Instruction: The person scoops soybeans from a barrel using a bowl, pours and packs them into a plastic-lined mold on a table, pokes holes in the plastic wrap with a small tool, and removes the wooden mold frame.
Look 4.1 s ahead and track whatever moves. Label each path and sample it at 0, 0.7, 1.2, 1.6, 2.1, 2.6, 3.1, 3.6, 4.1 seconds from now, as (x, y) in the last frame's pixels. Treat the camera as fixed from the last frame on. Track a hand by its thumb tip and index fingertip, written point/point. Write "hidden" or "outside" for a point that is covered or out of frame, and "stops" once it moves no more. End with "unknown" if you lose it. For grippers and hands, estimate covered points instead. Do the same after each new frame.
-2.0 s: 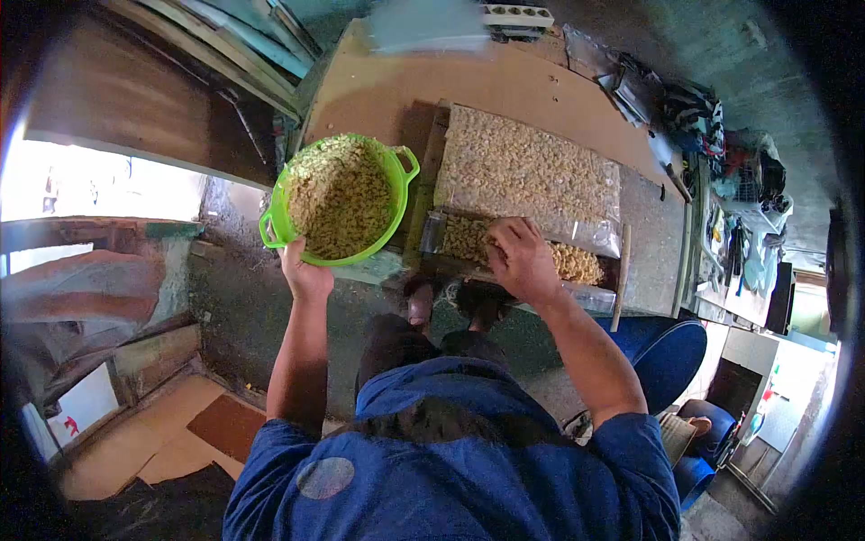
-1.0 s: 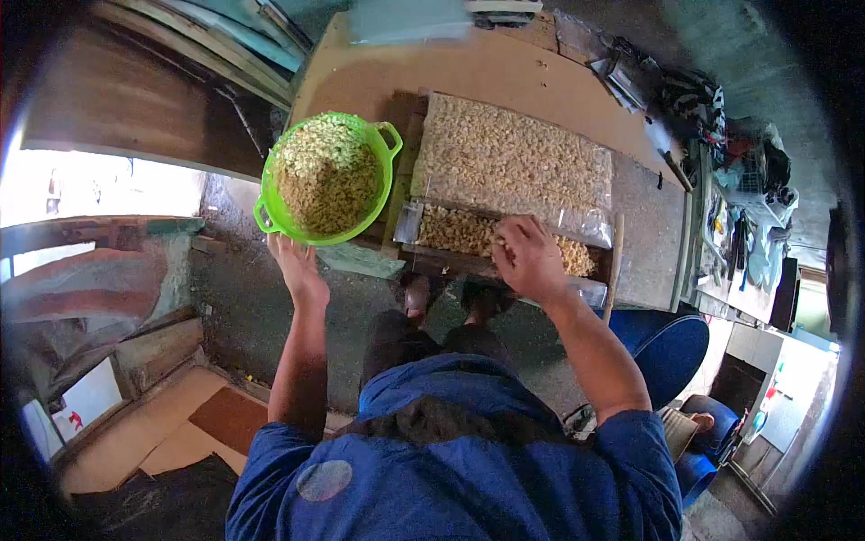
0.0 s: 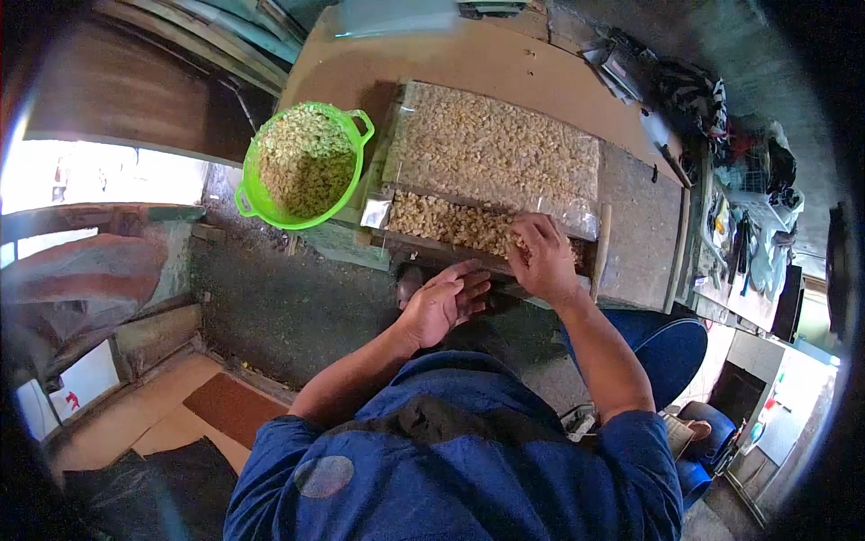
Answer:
left hand: (460, 280)/(479, 262) (487, 285)/(502, 268) (507, 288)/(522, 272) (514, 289)/(527, 274) (499, 294)/(514, 276) (426, 301)/(443, 282) (343, 292)/(364, 268) (305, 269)/(319, 249) (256, 212)/(257, 203)
right hand: (508, 247)/(510, 227) (517, 251)/(518, 231) (535, 257)/(538, 239) (557, 261)/(561, 246) (545, 239)/(537, 213) (489, 232)/(474, 207) (470, 223)/(456, 202) (481, 246)/(466, 219) (435, 222)/(421, 193)

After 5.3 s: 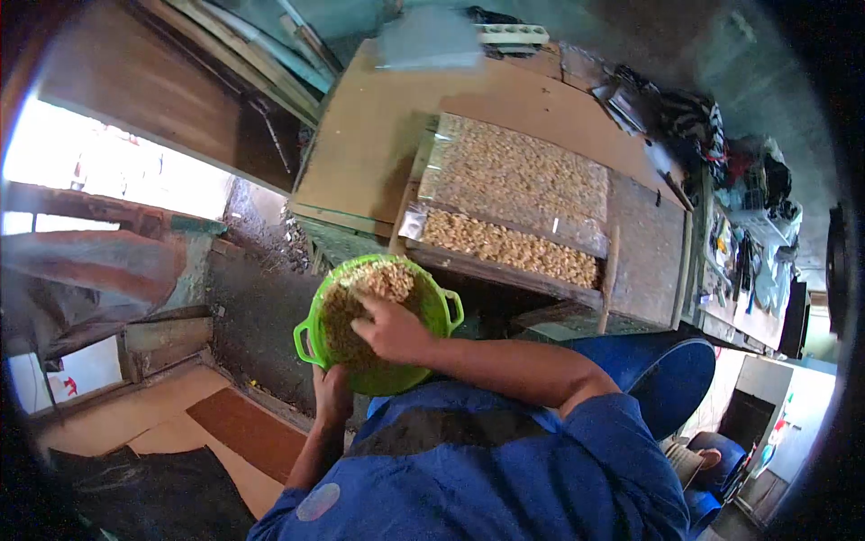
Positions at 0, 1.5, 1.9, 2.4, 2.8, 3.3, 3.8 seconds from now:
green plastic colander with soybeans: (378, 322) (484, 335) (490, 336) stops
left hand: (344, 363)/(328, 330) (448, 367)/(455, 363) (457, 371)/(464, 358) (467, 366)/(474, 354) (461, 376)/(456, 340) (465, 371)/(471, 360) (461, 367)/(470, 355)
right hand: (354, 319)/(355, 298) (606, 260)/(603, 260) (613, 258)/(609, 250) (484, 366)/(478, 352) (544, 323)/(541, 313) (601, 262)/(600, 251) (600, 273)/(600, 261)

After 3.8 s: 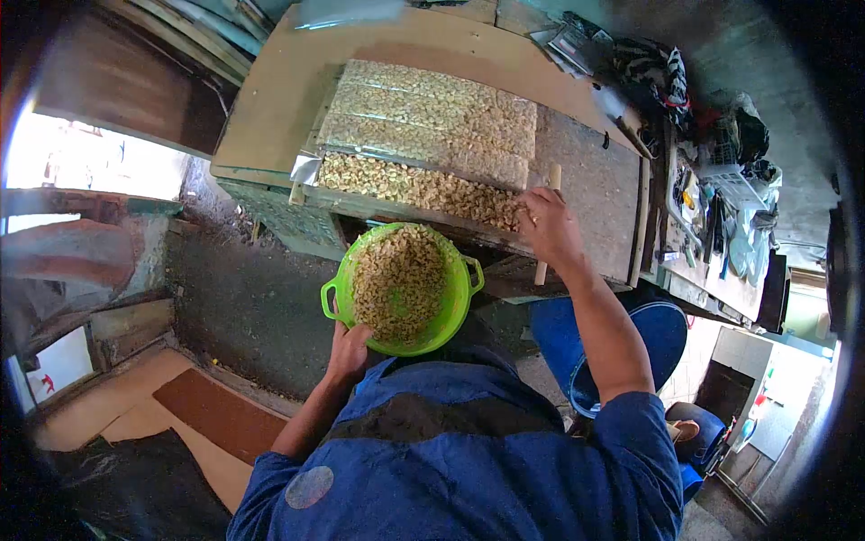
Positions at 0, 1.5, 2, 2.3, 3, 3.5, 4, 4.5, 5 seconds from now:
left hand: (366, 322)/(376, 309) (374, 326)/(375, 305) (374, 327)/(369, 300) (374, 332)/(371, 301) (373, 328)/(378, 323) (370, 333)/(370, 327) (370, 333)/(371, 326) (372, 334)/(379, 323) (364, 333)/(370, 331)
right hand: (524, 212)/(524, 200) (548, 230)/(541, 224) (426, 318)/(424, 308) (426, 315)/(422, 311) (529, 215)/(528, 205) (513, 211)/(510, 202) (534, 208)/(532, 196) (551, 224)/(543, 214) (535, 209)/(538, 204)

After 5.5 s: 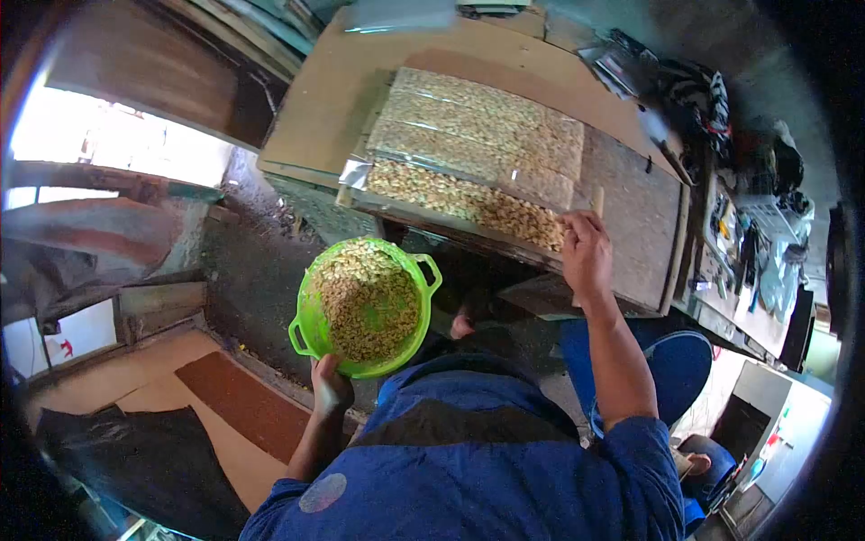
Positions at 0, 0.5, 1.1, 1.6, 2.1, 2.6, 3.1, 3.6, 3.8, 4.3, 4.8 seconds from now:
green plastic colander with soybeans: (365, 307) (258, 241) (276, 158) (287, 140) (289, 130) (307, 116) stops
flat wooden stick: (589, 243) (589, 243) (599, 238) (441, 184) (424, 186) (419, 193) (435, 187) (376, 198) (371, 205) (379, 208) (422, 218)
left hand: (338, 360)/(341, 355) (255, 299)/(256, 293) (261, 199)/(265, 187) (270, 178)/(267, 171) (268, 159)/(268, 159) (281, 157)/(282, 159) (354, 227)/(350, 186) (349, 232)/(347, 187) (346, 236)/(347, 192) (346, 240)/(348, 195) (344, 243)/(346, 199)
right hand: (568, 230)/(561, 220) (608, 255)/(615, 252) (588, 276)/(601, 263) (463, 227)/(468, 210) (442, 231)/(446, 215) (405, 234)/(406, 221) (417, 224)/(421, 217) (367, 239)/(379, 232) (363, 247)/(371, 240) (368, 245)/(379, 236) (401, 253)/(410, 252)

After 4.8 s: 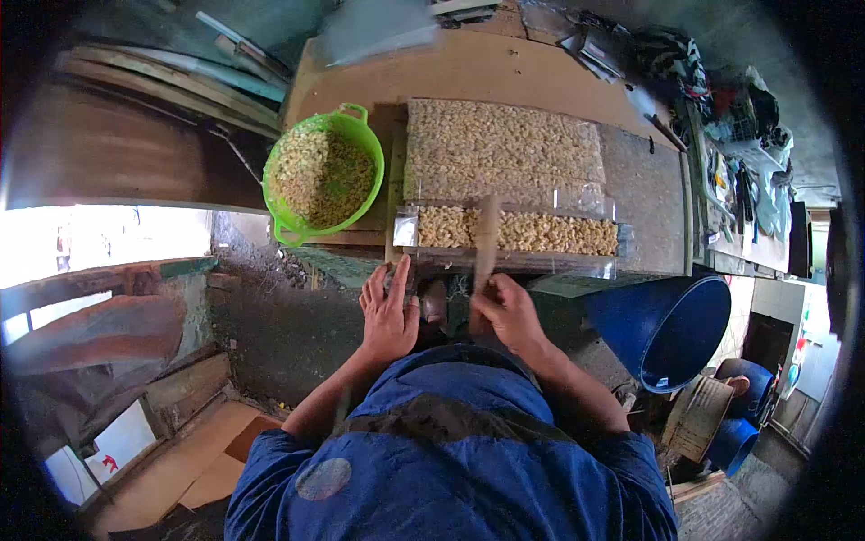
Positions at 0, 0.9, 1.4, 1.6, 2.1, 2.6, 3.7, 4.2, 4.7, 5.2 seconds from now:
flat wooden stick: (484, 258) (524, 267) (538, 268) (586, 271) (608, 270) (585, 276) (620, 286) (621, 279) (614, 279) (600, 299)
left hand: (413, 302)/(405, 259) (427, 321)/(416, 282) (451, 327)/(440, 290) (461, 329)/(450, 292) (477, 330)/(466, 294) (474, 330)/(464, 296) (494, 327)/(486, 293) (499, 328)/(490, 294) stops
right hand: (474, 298)/(480, 293) (517, 302)/(522, 298) (541, 305)/(544, 297) (583, 302)/(584, 299) (600, 299)/(602, 297) (584, 309)/(584, 305) (619, 317)/(620, 314) (622, 307)/(622, 304) (615, 308)/(614, 305) (606, 331)/(604, 324)

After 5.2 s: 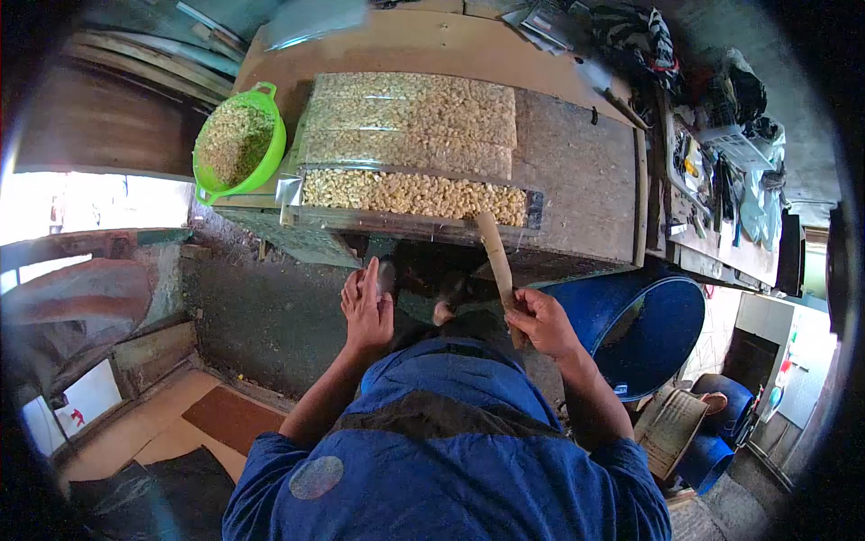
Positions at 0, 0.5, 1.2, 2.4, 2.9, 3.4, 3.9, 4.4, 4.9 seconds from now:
flat wooden stick: (503, 276) (535, 270) (534, 263) (586, 213) (674, 171) (679, 163) hidden hidden hidden
left hand: (386, 299)/(373, 261) (392, 299)/(382, 260) (464, 253)/(457, 206) (384, 305)/(367, 273) (372, 309)/(354, 282) (347, 326)/(327, 303) (310, 247)/(292, 220) (329, 219)/(310, 183) (347, 243)/(333, 202)
right hand: (508, 314)/(508, 306) (531, 310)/(533, 304) (529, 299)/(529, 297) (580, 237)/(581, 238) (659, 185)/(659, 185) (679, 179)/(679, 181) (538, 318)/(535, 308) (500, 350)/(494, 339) (309, 218)/(302, 180)

